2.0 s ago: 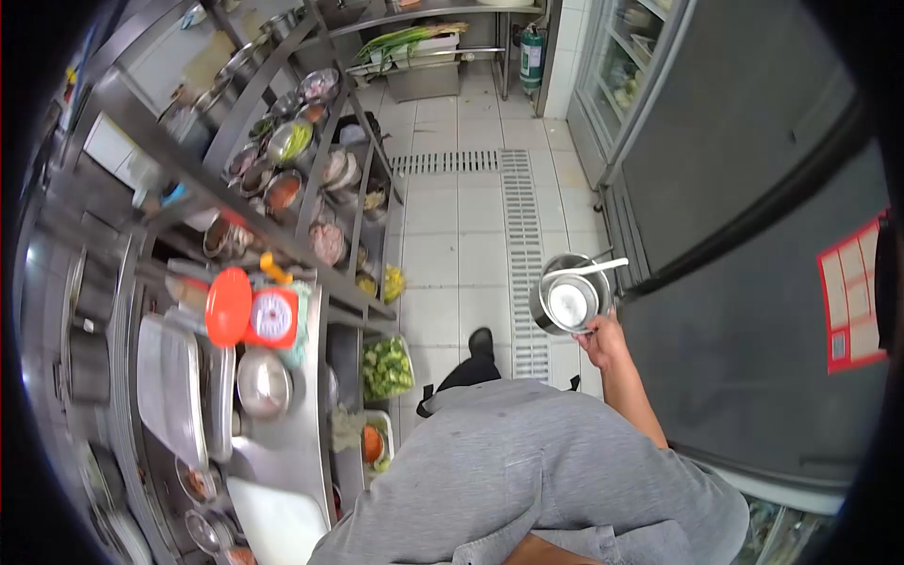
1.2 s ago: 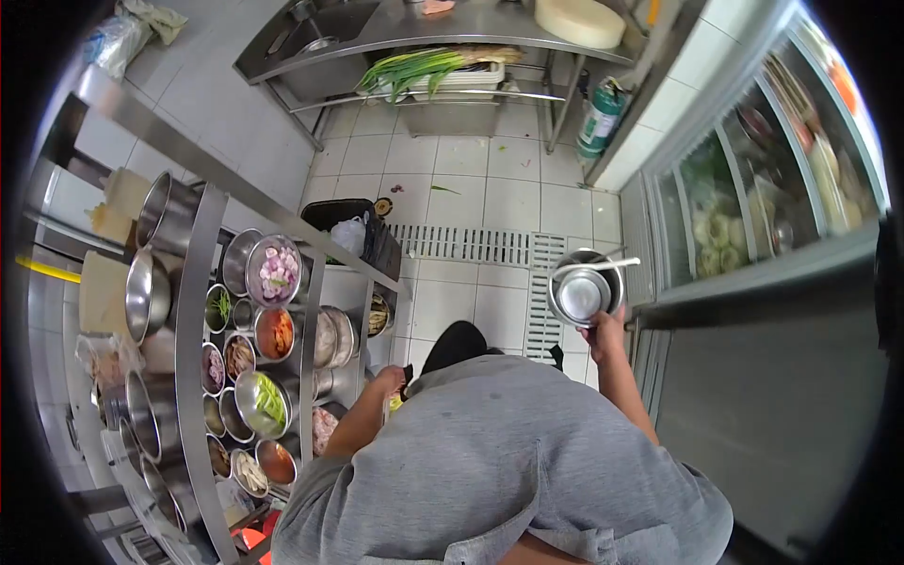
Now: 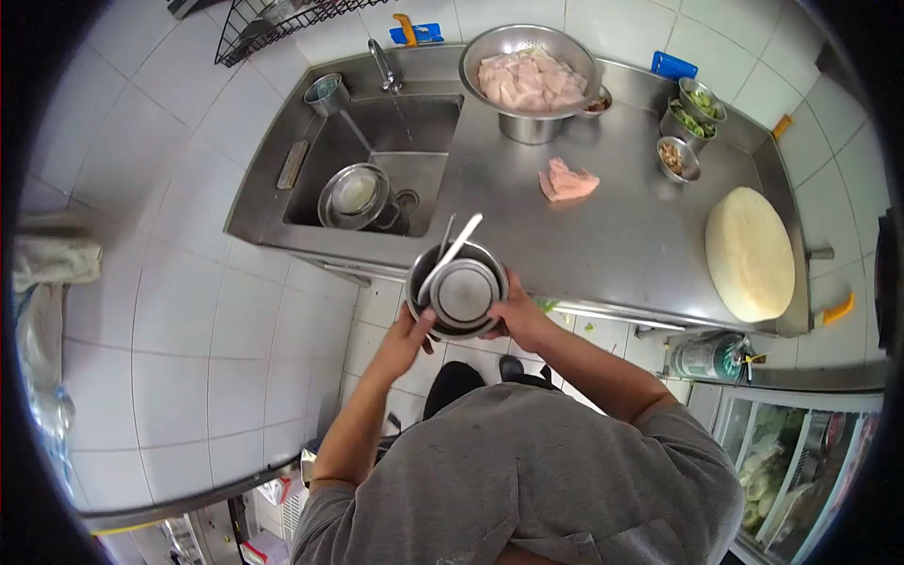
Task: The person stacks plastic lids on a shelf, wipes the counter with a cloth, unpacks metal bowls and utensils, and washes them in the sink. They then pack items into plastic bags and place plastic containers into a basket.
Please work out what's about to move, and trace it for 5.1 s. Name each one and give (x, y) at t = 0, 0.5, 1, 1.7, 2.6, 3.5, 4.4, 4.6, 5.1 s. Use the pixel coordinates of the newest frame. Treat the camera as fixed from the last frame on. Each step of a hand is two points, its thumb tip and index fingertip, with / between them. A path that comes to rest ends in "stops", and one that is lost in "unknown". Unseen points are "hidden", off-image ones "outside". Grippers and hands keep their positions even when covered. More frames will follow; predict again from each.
steel pot with nested bowl and utensils: (458, 290) (405, 136) (394, 96) (381, 85) (380, 83) (384, 89) (386, 95) stops
left hand: (429, 313)/(425, 303) (355, 102)/(355, 104) (391, 82)/(385, 84) (393, 86)/(397, 91) (391, 86)/(393, 90) (388, 85)/(393, 89) stops
right hand: (492, 312)/(496, 267) (413, 149)/(428, 132) (396, 106)/(416, 96) (383, 91)/(406, 80) (384, 88)/(406, 79) (388, 95)/(412, 86) (388, 101)/(411, 92) stops

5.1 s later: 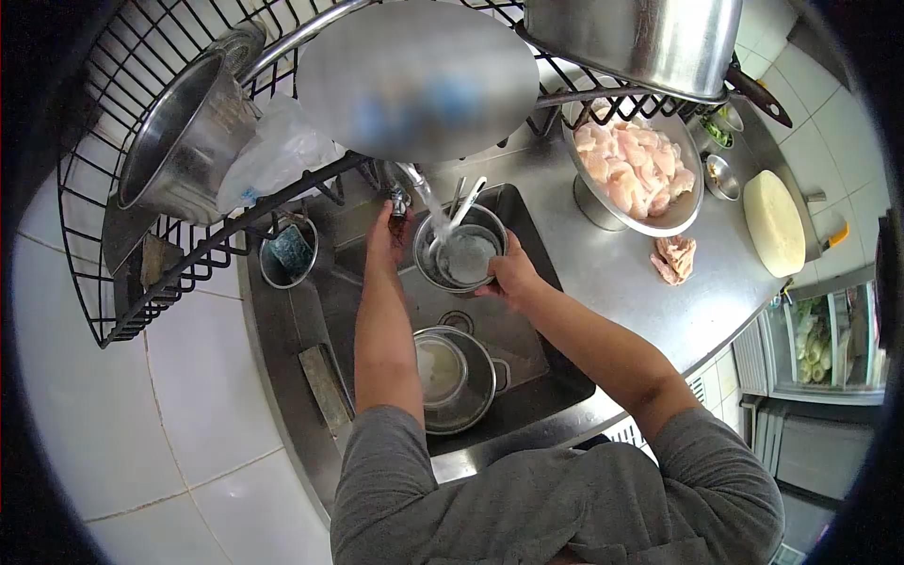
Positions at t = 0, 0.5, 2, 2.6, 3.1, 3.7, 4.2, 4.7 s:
steel pot with nested bowl and utensils: (460, 247) (461, 247) (759, 498) (751, 533) (745, 564) outside outside hidden
left hand: (385, 201)/(400, 204) (383, 208)/(398, 206) (715, 376)/(720, 363) (781, 406)/(784, 400) (773, 442)/(774, 435) (771, 524)/(770, 522) (761, 525)/(763, 519) (752, 559)/(752, 556)
right hand: (486, 267)/(493, 230) (488, 267)/(497, 227) (750, 516)/(753, 515) (749, 537)/(741, 545) outside outside outside unknown

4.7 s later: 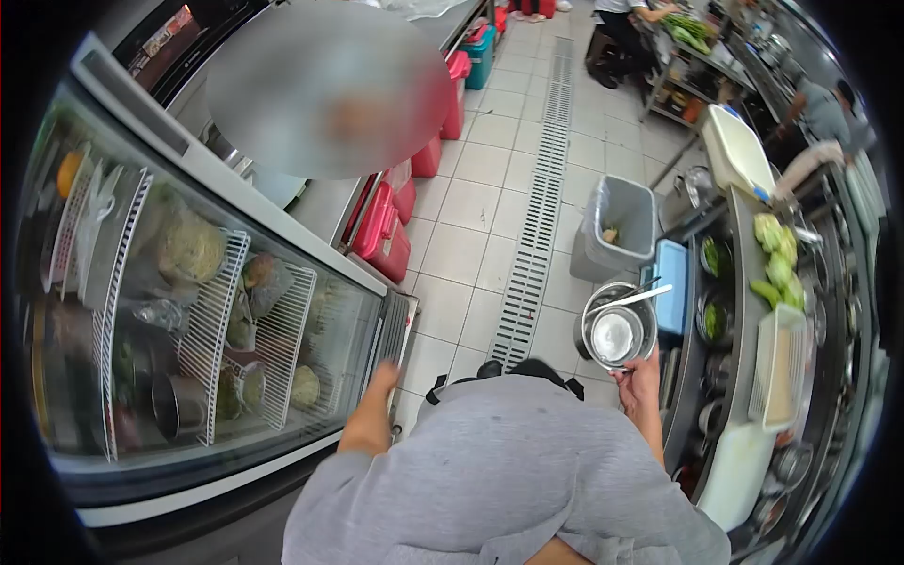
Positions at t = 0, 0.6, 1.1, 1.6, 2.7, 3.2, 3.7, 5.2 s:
steel pot with nested bowl and utensils: (617, 326) (501, 146) (349, 177) (299, 213) hidden hidden hidden hidden
left hand: (401, 366)/(395, 360) (489, 162)/(478, 158) (360, 191)/(355, 194) (310, 221)/(313, 222) (466, 18)/(466, 20) outside outside outside
right hand: (629, 361)/(645, 327) (528, 147)/(521, 128) (396, 116)/(390, 121) (536, 146)/(538, 150) (577, 113)/(576, 115) (572, 57)/(571, 58) (548, 15)/(547, 17) outside

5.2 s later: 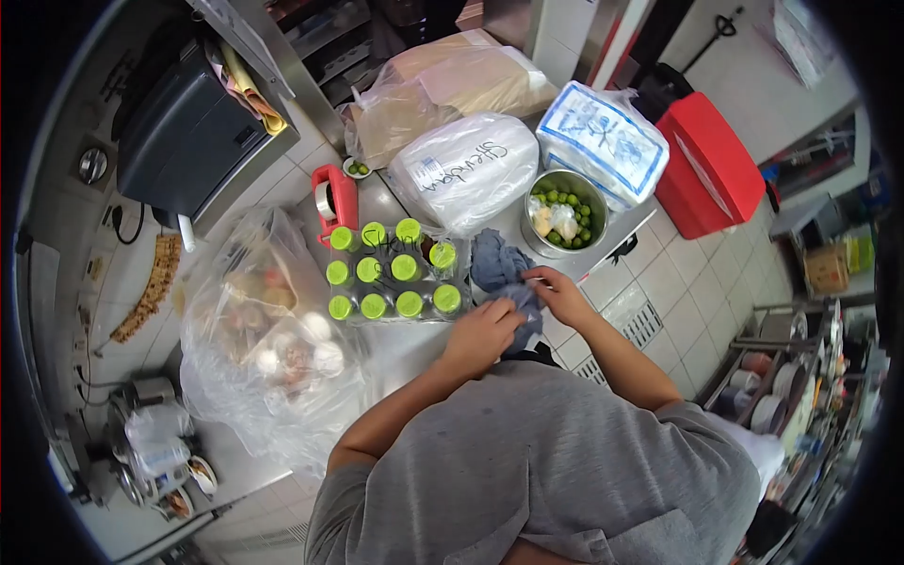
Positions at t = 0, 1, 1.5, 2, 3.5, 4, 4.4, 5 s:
blue cloth: (516, 308) (506, 256) stops
pack of green-capped bottles: (394, 274) (393, 277) (401, 299) stops
left hand: (506, 335)/(518, 320) (356, 312)/(346, 306) (370, 337)/(335, 327) (396, 294)/(378, 263) (394, 300)/(380, 268) unknown
right hand: (528, 288)/(523, 280) (436, 305)/(451, 237) (447, 303)/(429, 255) (409, 300)/(389, 261) (412, 306)/(393, 263) unknown

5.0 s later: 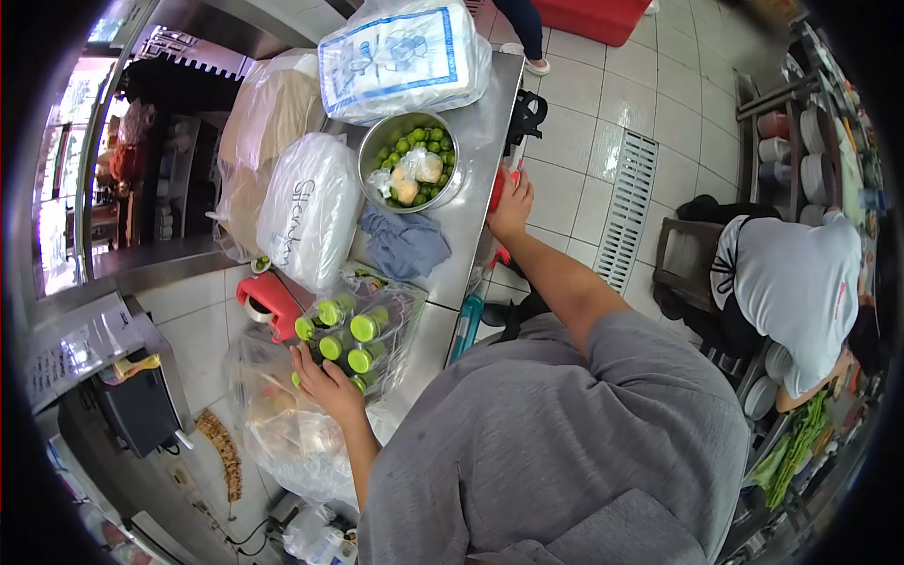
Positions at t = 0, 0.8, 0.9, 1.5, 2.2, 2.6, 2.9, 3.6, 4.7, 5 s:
red carrier bag: (501, 191) (555, 181) (557, 182) (565, 287) (585, 371) (589, 462) (555, 484) (558, 523) (561, 547) (559, 509)
clear plastic packet with blue stripe: hidden hidden hidden hidden hidden hidden (554, 479) (568, 523) (572, 545) (580, 552)
left hand: (326, 363)/(303, 345) (327, 363)/(304, 346) (327, 362)/(304, 347) (507, 310)/(512, 287) (555, 411)/(564, 404) (555, 487)/(558, 486) (534, 528)/(533, 528) (560, 559)/(563, 561) (535, 553)/(523, 556) (575, 457)/(558, 453)
right hand: (491, 199)/(503, 182) (571, 195)/(557, 197) (577, 199)/(565, 199) (600, 271)/(569, 270) (636, 349)/(641, 318) (601, 447)/(602, 430) (576, 411)/(569, 405) (583, 491)/(539, 473) (584, 543)/(558, 538) (595, 554)/(567, 546)

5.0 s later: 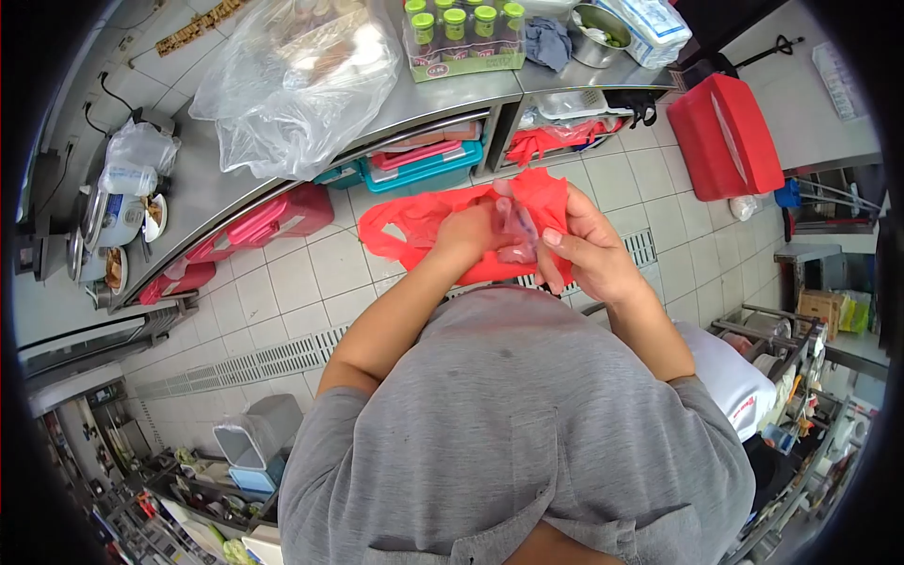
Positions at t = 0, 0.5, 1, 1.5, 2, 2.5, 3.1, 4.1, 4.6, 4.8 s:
red carrier bag: (473, 229) (512, 232) (452, 278) (451, 269) (509, 233) (562, 238) (578, 219) (584, 170) (533, 142) (554, 132)
narrow roll of clear plastic bags: hidden (451, 213) (317, 275) (418, 255) (485, 260) (556, 225) (577, 235) (458, 145) (446, 155) (470, 144)
clear plastic packet with blue stripe: (516, 229) (513, 220) (413, 263) (454, 277) (506, 239) (555, 218) (595, 235) (549, 113) hidden hidden
left hand: (507, 232)/(490, 221) (439, 205)/(458, 203) (306, 251)/(327, 262) (421, 269)/(401, 236) (461, 249)/(474, 240) (545, 239)/(549, 221) (558, 237)/(567, 219) (475, 152)/(463, 154) (460, 164)/(447, 165) (481, 154)/(473, 151)
right hand: (548, 233)/(523, 187) (579, 251)/(585, 177) (455, 264)/(456, 244) (470, 283)/(462, 228) (592, 229)/(527, 200) (688, 204)/(583, 190) (623, 220)/(621, 203) (555, 119)/(556, 123) (508, 101)/(511, 96) (549, 112)/(563, 105)

